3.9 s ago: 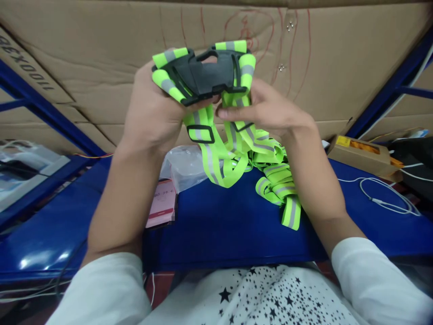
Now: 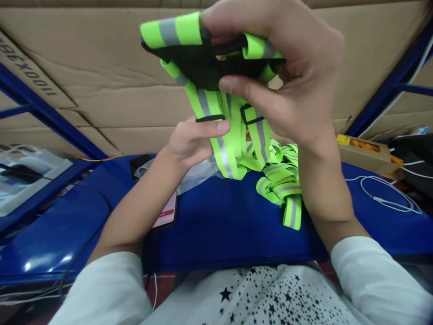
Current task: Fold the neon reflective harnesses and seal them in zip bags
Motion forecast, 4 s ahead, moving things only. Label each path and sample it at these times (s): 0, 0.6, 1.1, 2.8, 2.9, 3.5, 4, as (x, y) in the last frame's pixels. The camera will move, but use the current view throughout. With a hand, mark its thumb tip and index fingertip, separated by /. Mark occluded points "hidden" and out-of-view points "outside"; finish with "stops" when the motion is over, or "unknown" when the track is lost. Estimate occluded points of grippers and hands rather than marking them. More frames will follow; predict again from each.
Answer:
neon reflective harness with black buckle: (223, 86) (224, 91) (233, 122) (234, 110) (242, 120) (226, 96) (235, 111)
left hand: (235, 122)/(242, 118) (261, 136)/(261, 120) (212, 88)/(260, 101) (240, 132)/(246, 102) (246, 143)/(247, 94) (195, 41)/(246, 71) (238, 123)/(237, 80)
right hand: (228, 66)/(207, 24) (230, 71)/outside (271, 102)/(217, 98) (266, 110)/(239, 31) (255, 138)/(224, 80) (232, 87)/(205, 52) (247, 112)/(224, 54)

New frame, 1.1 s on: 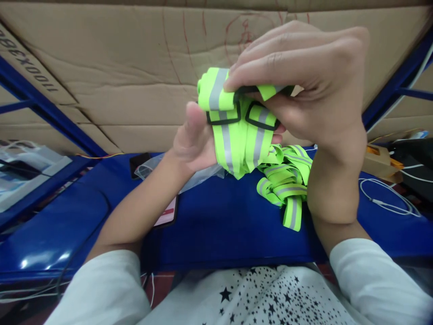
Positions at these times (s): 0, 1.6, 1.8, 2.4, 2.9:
neon reflective harness with black buckle: (238, 122) (239, 110) (247, 120) (232, 96) (239, 111)
left hand: (221, 87)/(266, 101) (245, 132)/(251, 102) (251, 143)/(252, 94) (203, 40)/(252, 71) (242, 123)/(243, 80)
right hand: (277, 103)/(224, 97) (273, 111)/(248, 32) (260, 138)/(230, 79) (239, 87)/(212, 51) (252, 113)/(231, 54)

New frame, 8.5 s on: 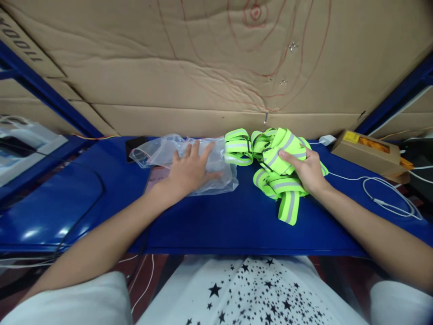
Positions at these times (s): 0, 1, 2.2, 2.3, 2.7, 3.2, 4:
neon reflective harness with black buckle: (284, 152) (272, 170) (267, 192) (267, 192) (270, 204) (266, 200) (261, 205)
clear zip bag: (206, 173) (224, 177) (232, 195) (231, 195) (227, 198) (223, 196) (223, 195)
left hand: (222, 172)/(212, 142) (238, 203)/(238, 160) (250, 232)/(251, 164) (249, 227)/(251, 163) (249, 223)/(264, 181) (247, 217)/(265, 182) (249, 213)/(261, 168)
right hand: (279, 156)/(280, 150) (268, 175)/(268, 168) (263, 193)/(263, 188) (263, 194)/(263, 188) (270, 211)/(266, 204) (259, 198)/(259, 177) (265, 198)/(250, 191)

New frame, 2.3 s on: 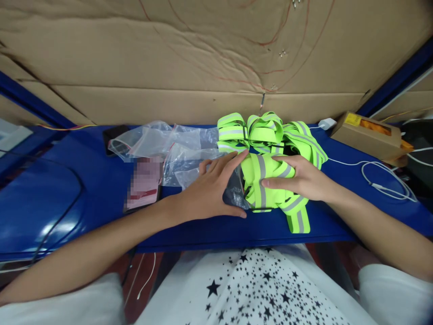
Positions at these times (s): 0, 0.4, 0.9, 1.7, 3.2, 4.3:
neon reflective harness with black buckle: (266, 182) (270, 196) (265, 191) (260, 196) (260, 214) (249, 210)
clear zip bag: (227, 188) (222, 191) (218, 189) (217, 188) (217, 202) (213, 206)
left hand: (247, 219)/(247, 152) (247, 215)/(263, 172) (244, 209)/(264, 172) (247, 206)/(260, 157) (256, 231)/(257, 164) (245, 222)/(260, 173)
right hand: (262, 186)/(261, 179) (270, 204)/(265, 195) (257, 190)/(257, 166) (264, 190)/(247, 183) (262, 210)/(246, 205) (250, 212)/(248, 199)

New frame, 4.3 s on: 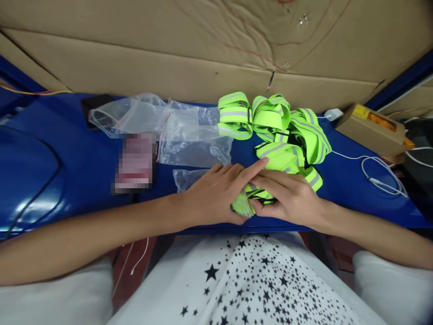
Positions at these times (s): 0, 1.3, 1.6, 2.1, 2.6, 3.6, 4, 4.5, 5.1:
neon reflective harness with black buckle: (252, 197) (267, 183) (273, 175) (272, 169) (261, 173) (263, 194) (256, 181) (240, 210) (250, 200)
clear zip bag: (213, 191) hidden (222, 186) (221, 184) (225, 184) (254, 191) (256, 179) (239, 203) (250, 194)
right hand: (252, 200)/(251, 186) (269, 200)/(255, 162) (268, 194)/(262, 162) (278, 186)/(270, 153) (277, 199)/(262, 180) (275, 196)/(259, 197) (279, 177)/(290, 170) (272, 191)/(265, 177) (272, 162)/(276, 163)

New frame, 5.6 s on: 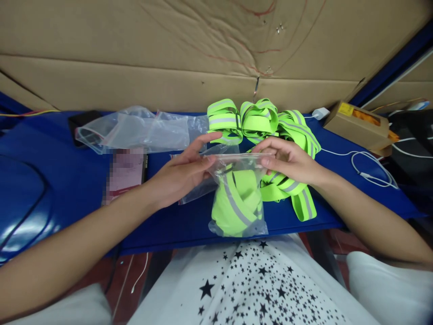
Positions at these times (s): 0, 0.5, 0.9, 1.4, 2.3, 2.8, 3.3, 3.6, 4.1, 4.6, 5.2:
neon reflective harness with black buckle: (237, 203) (233, 194) (230, 198) (234, 213) (234, 216) (234, 218) (237, 221) (236, 220) (233, 223) (233, 226) (234, 227)
clear zip bag: (237, 197) (234, 189) (231, 192) (234, 207) (234, 209) (234, 211) (237, 215) (236, 214) (233, 219) (233, 222) (234, 223)
left hand: (221, 157)/(222, 136) (220, 153)/(225, 155) (220, 151)/(225, 157) (228, 164)/(236, 167) (228, 163)/(237, 164) (229, 166)/(230, 168) (230, 171)/(230, 172) (233, 175)/(229, 175) (234, 178)/(232, 177) stops
right hand: (260, 164)/(254, 155) (259, 158)/(264, 161) (257, 161)/(259, 162) (254, 176)/(261, 175) (252, 178)/(251, 176) (248, 184)/(243, 177) (242, 183)/(247, 180) (241, 181)/(241, 178) (239, 185)/(243, 184) (237, 184)/(242, 185) (236, 182)/(240, 185)

